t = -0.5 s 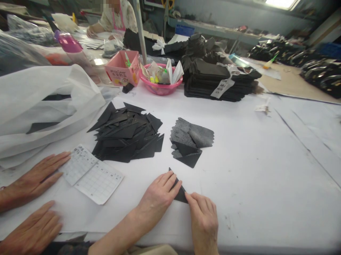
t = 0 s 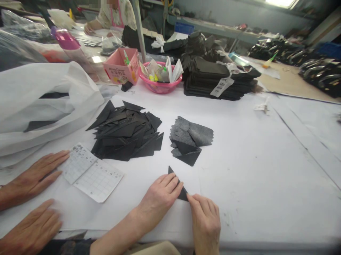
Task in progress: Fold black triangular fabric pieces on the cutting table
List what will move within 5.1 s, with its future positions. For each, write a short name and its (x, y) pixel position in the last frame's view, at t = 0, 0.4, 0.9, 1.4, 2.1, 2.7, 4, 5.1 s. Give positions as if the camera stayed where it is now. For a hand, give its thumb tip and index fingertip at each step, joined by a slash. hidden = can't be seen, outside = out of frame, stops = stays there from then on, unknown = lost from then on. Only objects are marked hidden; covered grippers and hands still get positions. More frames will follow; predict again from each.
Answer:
left hand: (178, 190)/(183, 184) (179, 191)/(183, 186) (182, 195)/(186, 189) (183, 199)/(188, 193) (185, 201)/(190, 196) (184, 204)/(189, 197) (183, 204)/(189, 197) (181, 202)/(187, 196)
right hand: (192, 203)/(189, 196) (195, 205)/(190, 198) (194, 206)/(191, 199) (195, 206)/(194, 200) (195, 207)/(193, 201) (196, 208)/(193, 202) (198, 212)/(194, 202) (193, 206)/(195, 199)

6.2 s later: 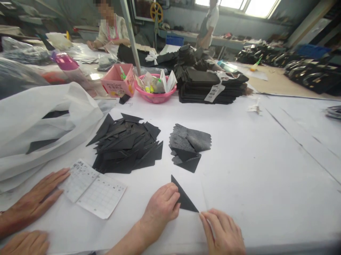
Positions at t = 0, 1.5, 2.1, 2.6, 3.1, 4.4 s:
left hand: (175, 200)/(181, 198) (48, 191)/(62, 172) unknown

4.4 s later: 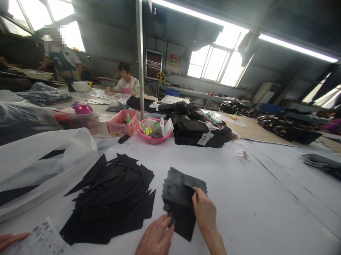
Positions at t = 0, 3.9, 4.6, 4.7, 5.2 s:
black triangular fabric piece: (194, 185) outside outside outside outside
left hand: (164, 233)/(173, 226) outside outside outside outside
right hand: (197, 193)/(193, 188) outside outside outside outside

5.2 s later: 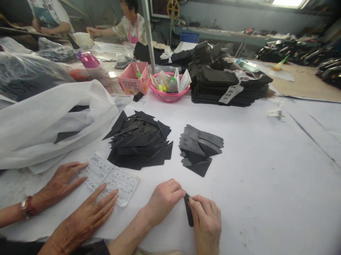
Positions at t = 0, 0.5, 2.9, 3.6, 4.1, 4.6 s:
black triangular fabric piece: (190, 209) (189, 211) (184, 186) (180, 191) (182, 196) (181, 196)
left hand: (183, 194)/(183, 196) (182, 194)/(182, 196) (181, 187)/(180, 187) (177, 182)/(178, 178) (176, 185)/(181, 178) (175, 186)/(181, 179)

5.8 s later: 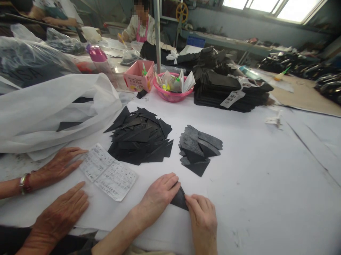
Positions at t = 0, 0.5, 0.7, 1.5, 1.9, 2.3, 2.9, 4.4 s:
left hand: (176, 189)/(180, 184) (176, 191)/(181, 187) (176, 188)/(180, 184) (180, 193)/(184, 188) (180, 193)/(184, 189) (181, 197)/(185, 192) (183, 201)/(187, 195) (189, 207)/(192, 203)
right hand: (189, 203)/(186, 198) (191, 207)/(186, 197) (189, 200)/(185, 191) (194, 206)/(187, 196) (193, 208)/(189, 200) (194, 212)/(188, 200) (197, 214)/(192, 205) (196, 214)/(194, 209)

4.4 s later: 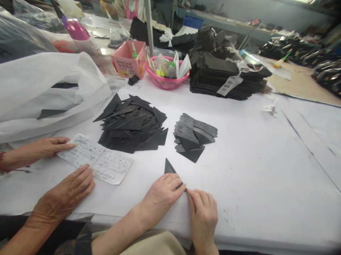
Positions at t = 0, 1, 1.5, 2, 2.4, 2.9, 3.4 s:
left hand: (183, 190)/(186, 186) (181, 193)/(185, 188) (181, 193)/(185, 188) (182, 194)/(186, 189) (181, 193)/(183, 190) (181, 192)/(183, 189) (175, 186)/(177, 191)
right hand: (190, 196)/(189, 191) (192, 197)/(189, 191) (194, 200)/(189, 192) (194, 199)/(191, 191) (195, 202)/(188, 192) (191, 199)/(186, 186) (194, 206)/(186, 190)

